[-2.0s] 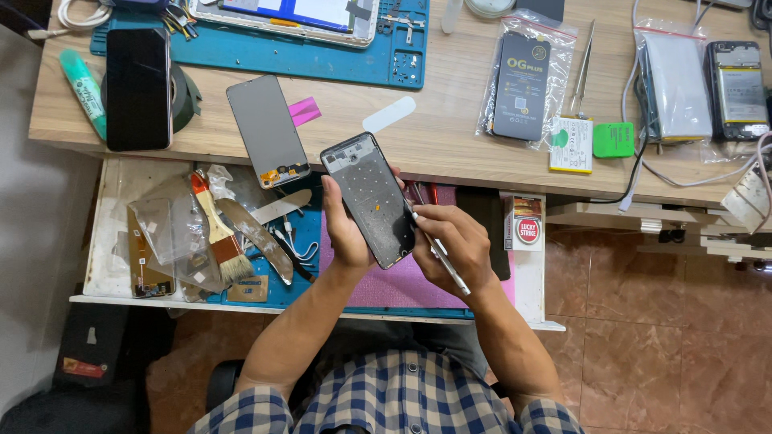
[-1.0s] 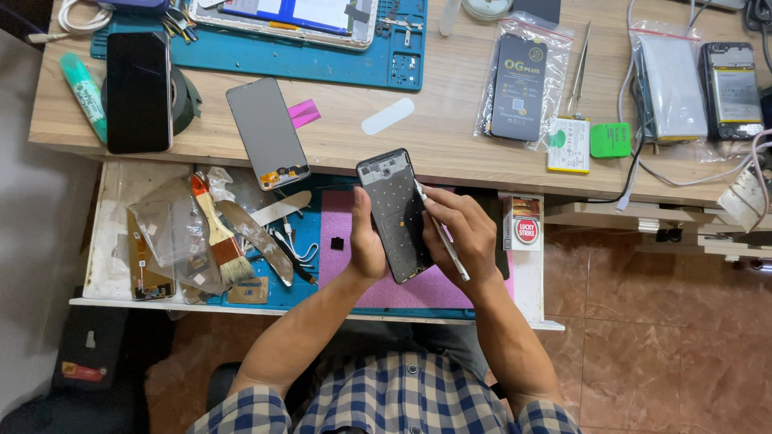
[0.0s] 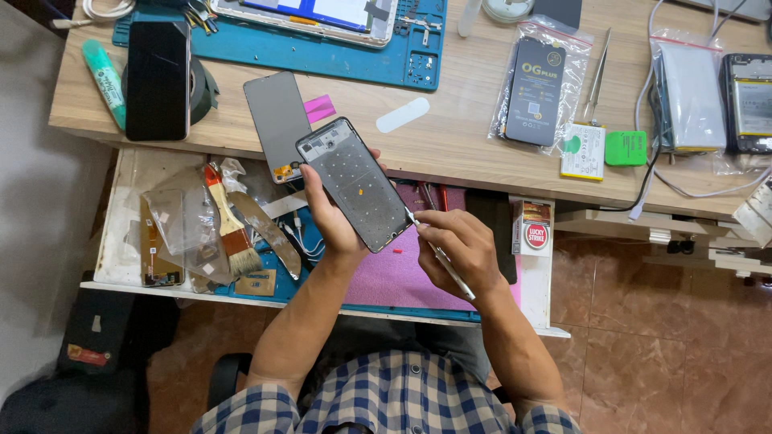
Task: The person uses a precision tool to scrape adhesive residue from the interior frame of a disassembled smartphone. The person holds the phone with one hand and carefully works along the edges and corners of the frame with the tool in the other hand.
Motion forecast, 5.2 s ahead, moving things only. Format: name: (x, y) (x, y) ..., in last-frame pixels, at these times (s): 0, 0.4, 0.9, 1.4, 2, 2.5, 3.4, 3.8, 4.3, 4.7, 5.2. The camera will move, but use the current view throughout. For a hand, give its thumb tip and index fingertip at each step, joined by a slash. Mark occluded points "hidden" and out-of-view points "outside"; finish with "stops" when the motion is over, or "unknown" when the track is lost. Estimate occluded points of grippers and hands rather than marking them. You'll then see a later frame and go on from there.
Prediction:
black smartphone frame: (355, 186) (357, 187) (360, 187) (357, 186) (369, 191) stops
silver precision knife: (444, 260) (443, 258) (447, 262) (448, 261) (446, 256) (447, 256) (451, 258) (446, 250) (448, 255) (446, 249) (490, 239)
left hand: (303, 173)/(356, 159) (306, 174)/(361, 157) (309, 173)/(363, 157) (307, 173)/(359, 159) (324, 175)/(378, 163) (324, 175)/(378, 163) (335, 176)/(392, 167) (329, 175)/(383, 164) (328, 176)/(384, 164) (335, 176)/(389, 166) (325, 173)/(383, 164)
right hand: (425, 238)/(417, 241) (423, 235)/(414, 236) (426, 239)/(419, 242) (425, 237)/(419, 241) (426, 232)/(419, 233) (427, 231)/(418, 232) (429, 234)/(425, 235) (425, 229)/(420, 226) (427, 232)/(420, 233) (426, 227)/(419, 226) (458, 225)/(459, 216)

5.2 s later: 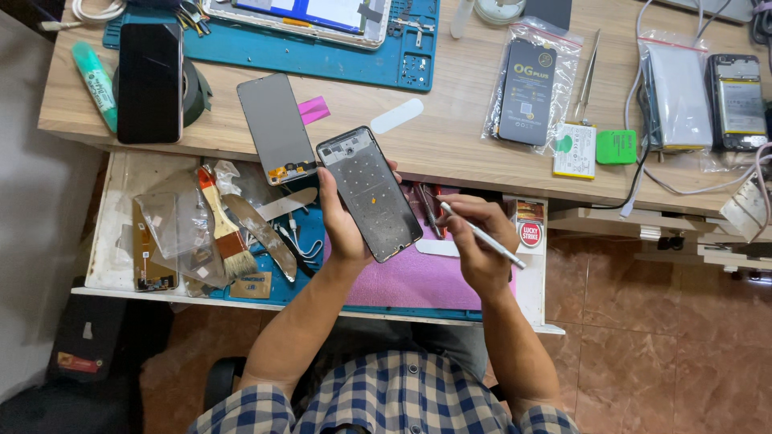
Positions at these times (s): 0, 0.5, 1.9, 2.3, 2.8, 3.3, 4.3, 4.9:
black smartphone frame: (369, 194) (384, 203) (379, 200) (381, 201) (364, 192) (407, 216) (341, 186) (343, 186)
silver precision knife: (485, 237) (483, 228) (509, 226) (456, 227) (432, 247) (447, 238) (440, 261) (477, 245)
left hand: (321, 175)/(378, 165) (348, 174)/(411, 179) (334, 174)/(399, 176) (342, 174)/(407, 176) (317, 175)/(381, 164) (379, 192)/(403, 177) (284, 174)/(353, 158) (287, 171)/(350, 157)
right hand: (453, 224)/(454, 216) (450, 216)/(454, 205) (492, 203)/(484, 180) (431, 220)/(435, 182) (392, 263)/(401, 215) (411, 259)/(424, 194) (400, 296)/(398, 237) (454, 226)/(454, 207)

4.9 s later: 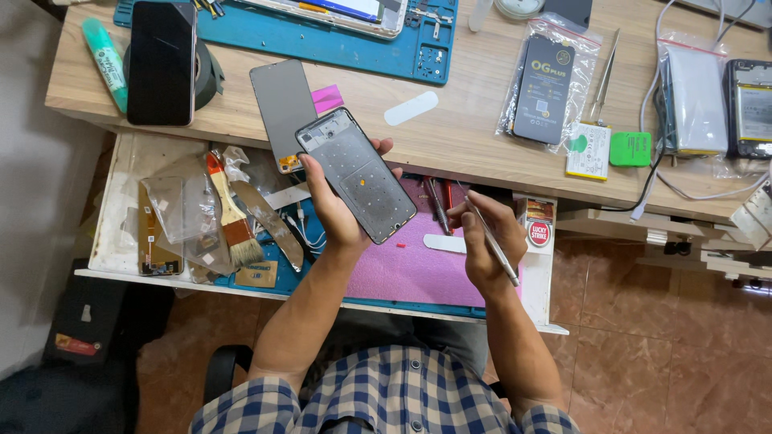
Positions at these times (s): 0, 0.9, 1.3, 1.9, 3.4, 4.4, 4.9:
black smartphone frame: (357, 176) (426, 228) (425, 228) (425, 228) (427, 247) (429, 248) (424, 253)
silver precision knife: (491, 241) (522, 222) (519, 225) (514, 222) (581, 219) (508, 231) (513, 201)
left hand: (301, 159)/(365, 147) (415, 182)/(454, 174) (412, 183)/(456, 205) (415, 181)/(455, 209) (435, 202)/(475, 235) (438, 209)/(462, 199) (417, 188)/(474, 208)
right hand: (468, 221)/(468, 202) (490, 203)/(490, 194) (489, 205)/(488, 196) (481, 202)/(481, 192) (542, 208)/(516, 202) (497, 223)/(485, 194) (477, 213)/(467, 214)

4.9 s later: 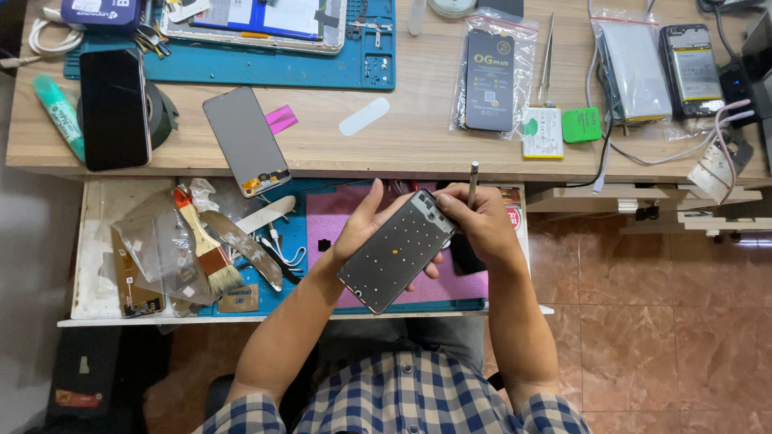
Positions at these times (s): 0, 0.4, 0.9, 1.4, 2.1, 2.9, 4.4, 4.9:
black smartphone frame: (396, 252) (403, 244) (358, 168) (357, 170) (357, 184) (358, 185) (368, 189) (382, 199)
silver precision knife: (473, 189) (483, 181) (455, 183) (521, 209) (461, 253) (463, 260) (459, 264) (452, 250)
left hand: (378, 190)/(438, 201) (375, 185)/(437, 198) (331, 194)/(333, 141) (308, 157)/(352, 137) (305, 169)/(368, 145) (308, 172)/(370, 147) (318, 175)/(380, 151) (337, 181)/(397, 159)
right hand: (440, 205)/(432, 209) (447, 201)/(439, 197) (419, 199)/(419, 196) (515, 201)/(482, 194) (429, 237)/(430, 227) (429, 238)/(430, 234) (430, 236)/(427, 231) (424, 221)/(424, 216)

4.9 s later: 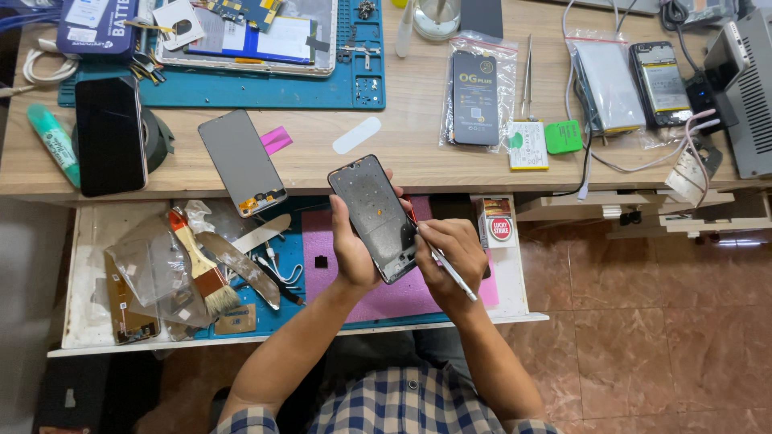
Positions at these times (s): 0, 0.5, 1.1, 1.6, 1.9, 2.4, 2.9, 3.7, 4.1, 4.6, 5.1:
black smartphone frame: (376, 218) (390, 228) (401, 238) (408, 246) (408, 246) (394, 236) (375, 225) (341, 210) stops
silver precision knife: (446, 265) (446, 247) (451, 229) (483, 220) (482, 222) (462, 245) (454, 268) (447, 287) (445, 286) (441, 285) (437, 283)
left hand: (332, 203)/(389, 178) (353, 214)/(404, 189) (377, 220)/(418, 195) (381, 216)/(435, 227) (380, 216)/(434, 225) (363, 216)/(421, 201) (335, 212)/(391, 184) (290, 202)/(351, 167) (285, 199)/(342, 169) stops
right hand: (418, 238)/(418, 233) (415, 220)/(418, 217) (422, 205)/(425, 200) (439, 209)/(437, 201) (442, 205)/(442, 202) (423, 220)/(423, 220) (413, 239)/(413, 240) (411, 262)/(406, 264) (409, 261)/(410, 255) (408, 255)/(408, 253) (407, 256)/(404, 252)

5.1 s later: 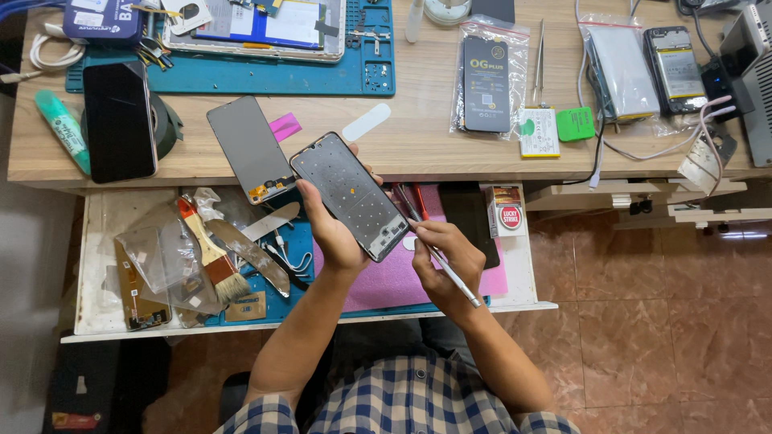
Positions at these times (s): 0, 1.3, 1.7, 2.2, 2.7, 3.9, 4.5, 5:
black smartphone frame: (350, 197) (388, 218) (405, 228) (414, 236) (419, 239) (408, 228) (386, 214) (362, 204)
silver precision knife: (449, 270) (448, 236) (458, 223) (489, 210) (498, 209) (479, 243) (467, 266) (462, 278)
left hand: (299, 188)/(354, 157) (355, 203)/(398, 171) (375, 211)/(410, 188) (383, 209)/(433, 203) (393, 208)/(444, 211) (391, 211)/(422, 181) (350, 203)/(401, 174) (321, 196)/(367, 163)
right hand: (419, 243)/(416, 239) (413, 204)/(415, 200) (425, 193)/(428, 189) (448, 197)/(447, 186) (453, 201)/(451, 190) (441, 215)/(440, 216) (430, 238)/(429, 242) (425, 254)/(423, 254)

